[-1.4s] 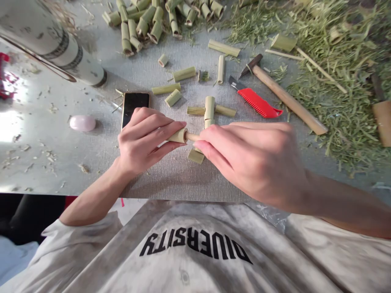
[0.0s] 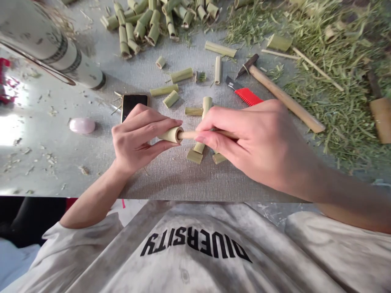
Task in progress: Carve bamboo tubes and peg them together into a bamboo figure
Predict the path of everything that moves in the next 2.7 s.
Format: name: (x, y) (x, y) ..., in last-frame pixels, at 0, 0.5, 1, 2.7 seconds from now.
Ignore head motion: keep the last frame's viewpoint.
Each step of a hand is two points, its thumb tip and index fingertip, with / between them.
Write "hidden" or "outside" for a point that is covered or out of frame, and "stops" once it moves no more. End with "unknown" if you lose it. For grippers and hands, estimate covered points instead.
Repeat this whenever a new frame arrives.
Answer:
wooden-handled carving knife: (214, 134) (226, 142) (197, 139) hidden
right hand: (196, 132)/(203, 143) (213, 135)/(226, 150) (205, 140)/(211, 147) unknown

